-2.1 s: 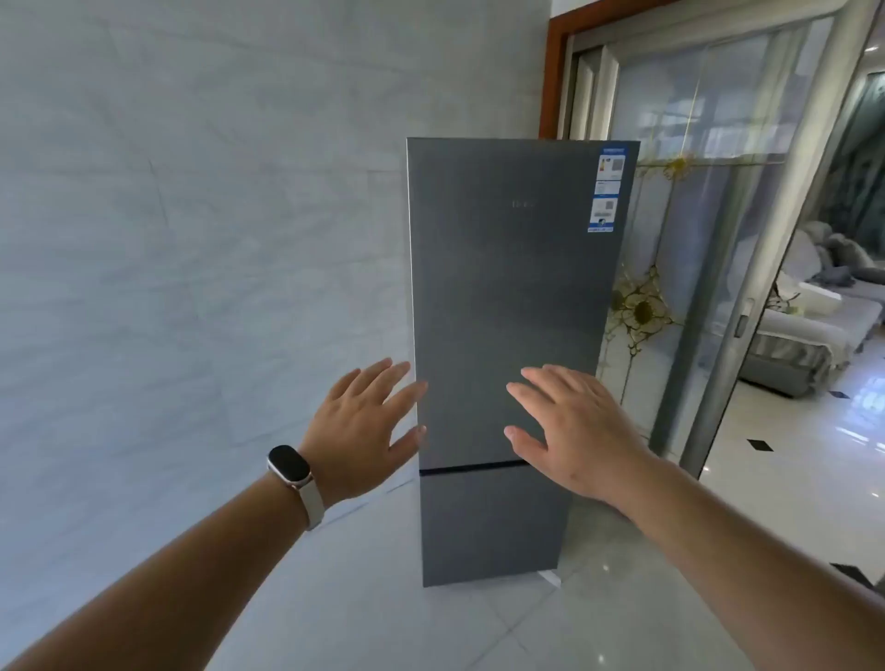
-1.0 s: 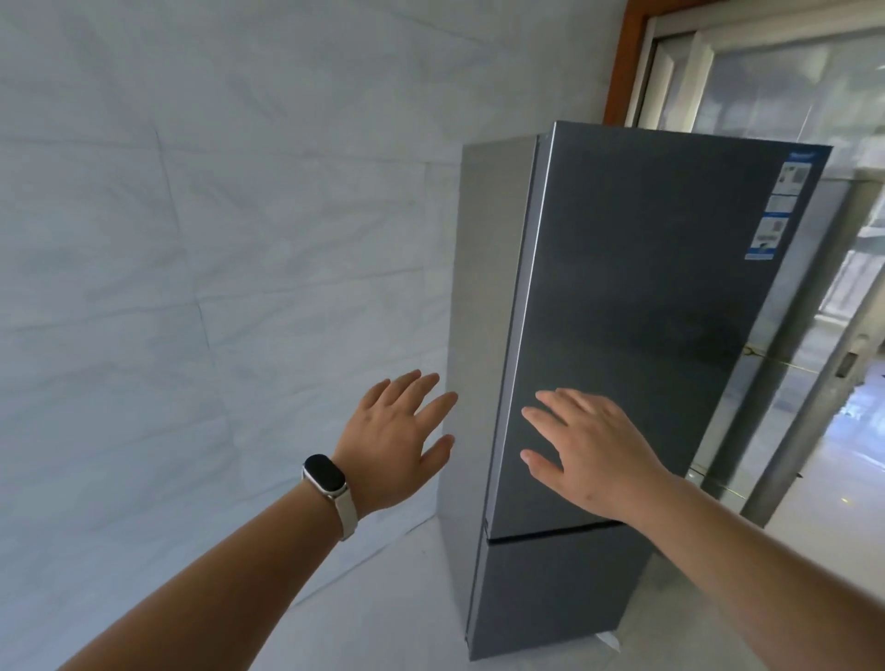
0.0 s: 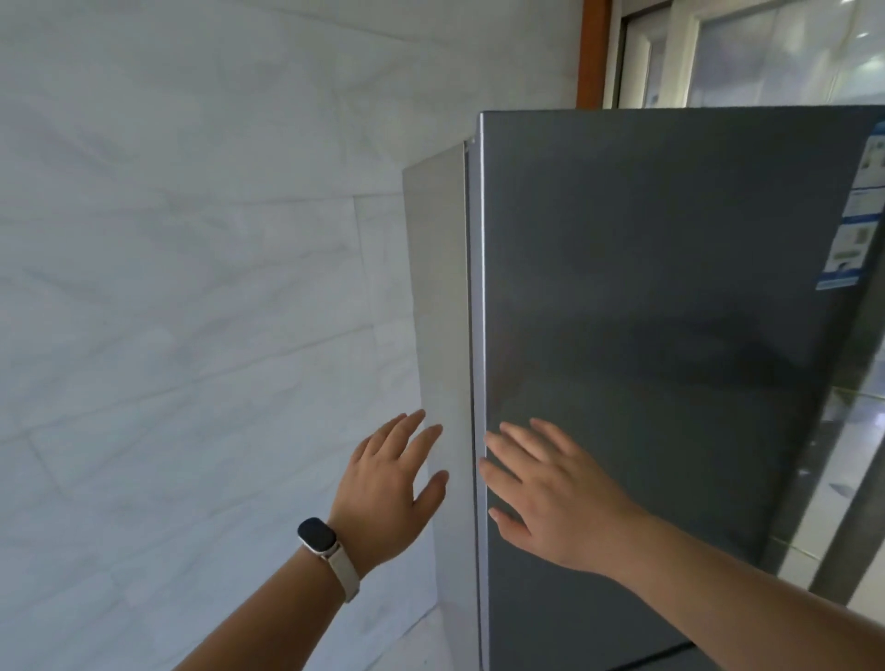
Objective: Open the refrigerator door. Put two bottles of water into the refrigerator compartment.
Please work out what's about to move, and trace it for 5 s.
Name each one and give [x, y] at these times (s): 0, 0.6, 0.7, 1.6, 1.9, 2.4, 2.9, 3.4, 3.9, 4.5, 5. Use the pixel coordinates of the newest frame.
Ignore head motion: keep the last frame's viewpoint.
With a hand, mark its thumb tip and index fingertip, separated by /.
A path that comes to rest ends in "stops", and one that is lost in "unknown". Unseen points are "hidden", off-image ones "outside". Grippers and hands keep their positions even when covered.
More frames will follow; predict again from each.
gray upper refrigerator door: [664, 401] [664, 401] [669, 392] [658, 403] [673, 408] [752, 486] [832, 513] outside outside outside outside
left hand: [444, 472]/[436, 433] [470, 390]/[460, 343] [473, 381]/[457, 335] [476, 384]/[468, 337] [479, 383]/[469, 338] [537, 404]/[530, 345] [732, 438]/[766, 362] outside outside outside outside
right hand: [496, 507]/[492, 466] [474, 422]/[471, 389] [472, 414]/[475, 384] [472, 399]/[482, 392] [516, 436]/[527, 433] [611, 516]/[618, 499] outside/[851, 608] outside outside outside outside

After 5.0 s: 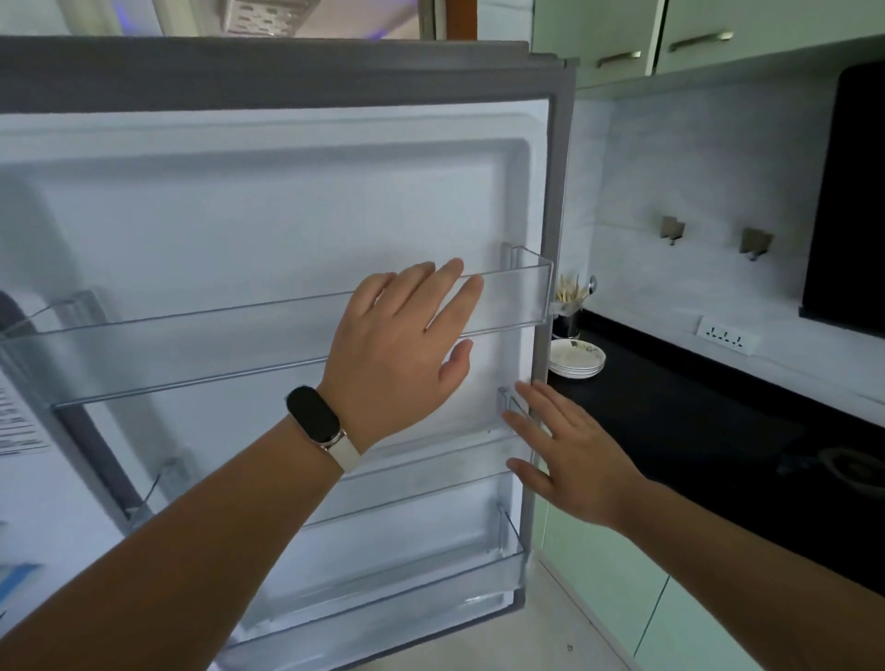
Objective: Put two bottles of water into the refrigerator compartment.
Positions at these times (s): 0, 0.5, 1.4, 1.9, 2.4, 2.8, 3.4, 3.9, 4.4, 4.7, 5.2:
gray upper refrigerator door: [297, 374] [292, 373] [406, 460] stops
left hand: [455, 325]/[461, 276] [431, 307]/[449, 273] [604, 470]/[614, 439] outside unknown
right hand: [511, 458]/[509, 415] [500, 423]/[503, 392] [676, 490]/[676, 445] outside unknown

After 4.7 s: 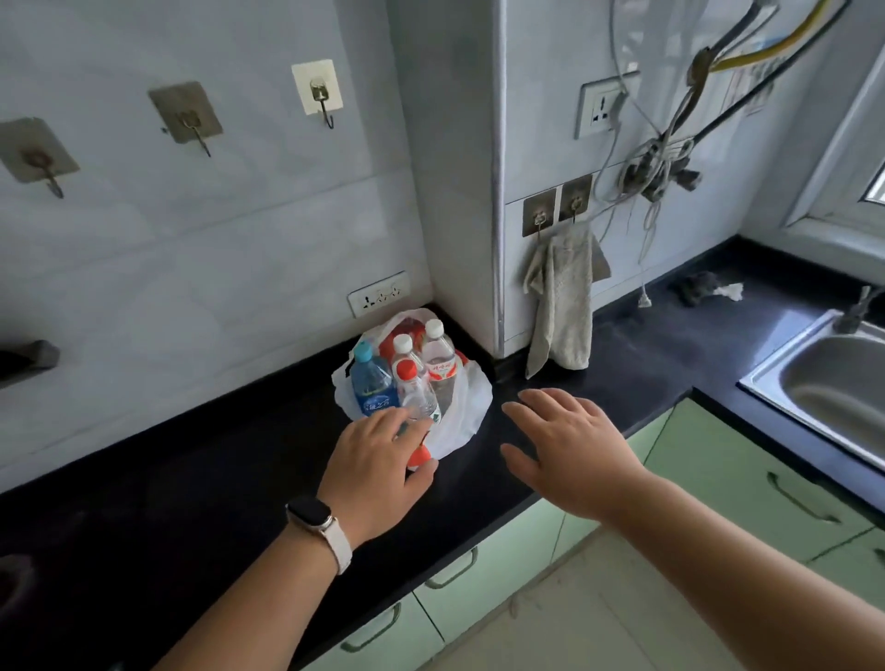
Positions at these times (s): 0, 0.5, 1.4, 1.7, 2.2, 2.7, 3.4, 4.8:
red-capped water bottle: [416, 404] [416, 404] [419, 401] [421, 403] [421, 399] [401, 367] [345, 496] hidden
white-capped clear water bottle: [440, 362] [440, 362] [439, 356] [441, 358] [437, 339] [435, 324] [385, 413] outside
left hand: [431, 460]/[423, 425] [413, 411]/[400, 393] [439, 409]/[414, 394] [446, 408]/[417, 390] [445, 398]/[416, 386] [426, 367]/[395, 354] [364, 477]/[327, 478] unknown
right hand: [502, 443]/[506, 406] [474, 400]/[478, 379] [439, 374]/[450, 346] [431, 378]/[434, 348] [429, 356]/[428, 331] [432, 345]/[424, 315] [383, 431]/[361, 397] unknown

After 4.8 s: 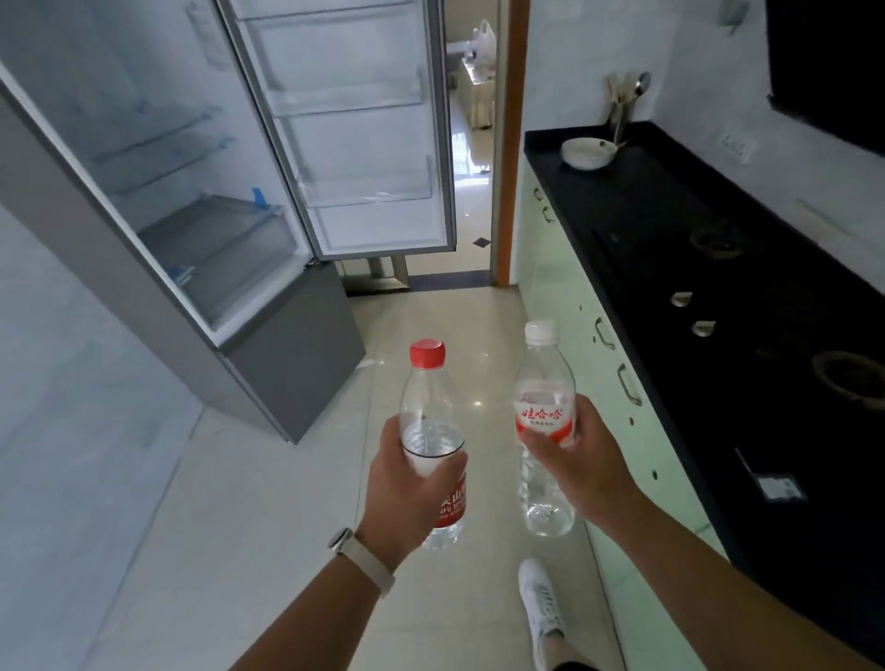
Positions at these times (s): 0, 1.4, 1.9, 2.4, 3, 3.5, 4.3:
red-capped water bottle: [433, 445] [367, 229] [275, 204] [254, 200] [207, 147] [109, 99] [41, 63]
white-capped clear water bottle: [545, 429] [431, 212] [341, 176] [305, 169] [253, 133] [174, 90] [89, 53]
left hand: [459, 459]/[431, 428] [385, 231]/[362, 226] [293, 207]/[272, 203] [270, 205]/[249, 196] [222, 151]/[200, 143] [128, 104]/[104, 97] [63, 66]/[38, 62]
right hand: [519, 434]/[538, 414] [422, 226]/[429, 216] [335, 192]/[343, 184] [301, 186]/[305, 177] [246, 147]/[247, 140] [168, 105]/[168, 96] [79, 63]/[85, 55]

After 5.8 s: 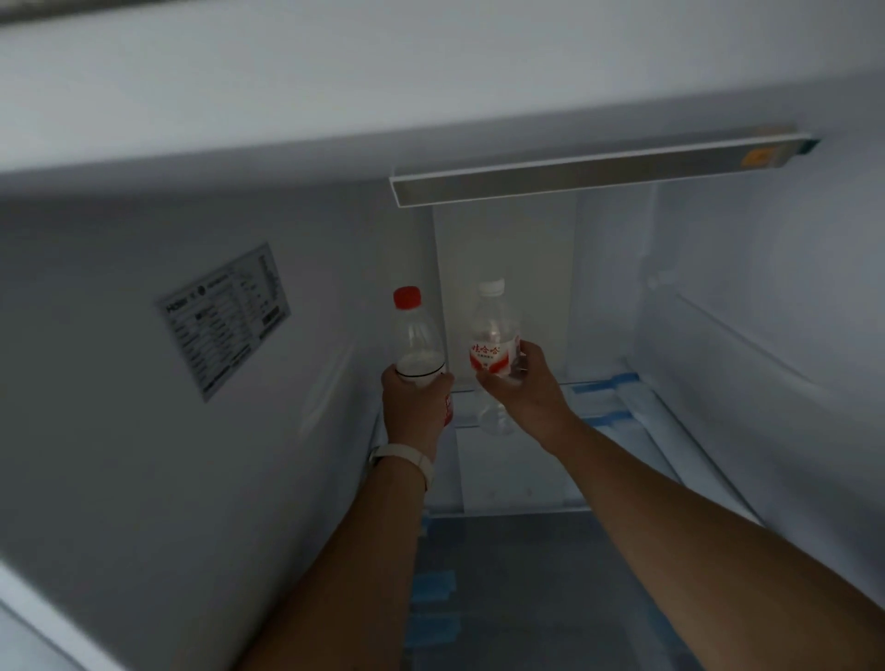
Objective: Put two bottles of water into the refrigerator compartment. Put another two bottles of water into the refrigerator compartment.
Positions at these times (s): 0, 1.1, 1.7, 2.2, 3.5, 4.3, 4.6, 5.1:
red-capped water bottle: [420, 362] [416, 381] [416, 381] [416, 381] hidden hidden hidden hidden
left hand: [448, 376]/[416, 364] [487, 594]/[464, 533] outside unknown
right hand: [479, 373]/[504, 348] [527, 558]/[536, 496] outside unknown

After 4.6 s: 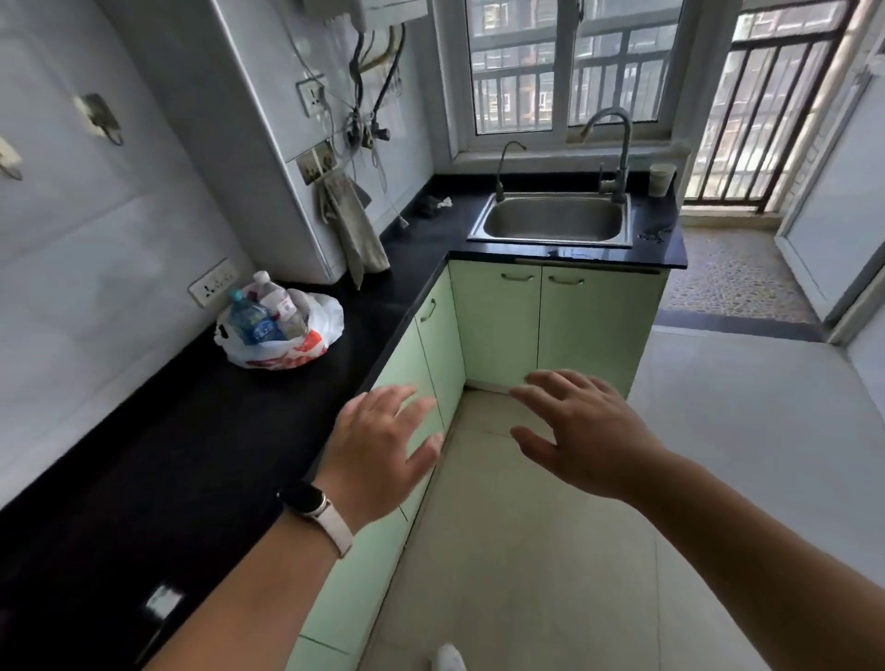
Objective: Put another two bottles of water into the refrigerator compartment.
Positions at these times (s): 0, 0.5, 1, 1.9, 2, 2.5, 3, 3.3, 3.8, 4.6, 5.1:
blue water bottle: [253, 321] [253, 321] [253, 321] [253, 321] [253, 321] [253, 321] [255, 320] [258, 327] [260, 310] [226, 270] [151, 349]
white-capped clear water bottle: [279, 306] [279, 306] [279, 306] [279, 306] [279, 306] [279, 306] [280, 303] [281, 306] [282, 290] [245, 242] [164, 311]
left hand: [433, 435]/[427, 410] [355, 354]/[352, 344] [289, 307]/[286, 299] [257, 284]/[243, 286] [256, 285]/[240, 290] [256, 312]/[227, 313] [272, 322]/[236, 311] [277, 327]/[240, 321] [278, 311]/[243, 303] [239, 258]/[206, 268] [170, 329]/[109, 354]
right hand: [513, 430]/[512, 391] [409, 339]/[414, 325] [321, 281]/[326, 268] [288, 247]/[281, 247] [286, 249]/[277, 251] [276, 285]/[268, 276] [282, 315]/[267, 295] [283, 317]/[272, 302] [281, 303]/[269, 286] [240, 245]/[229, 247] [165, 316]/[133, 322]

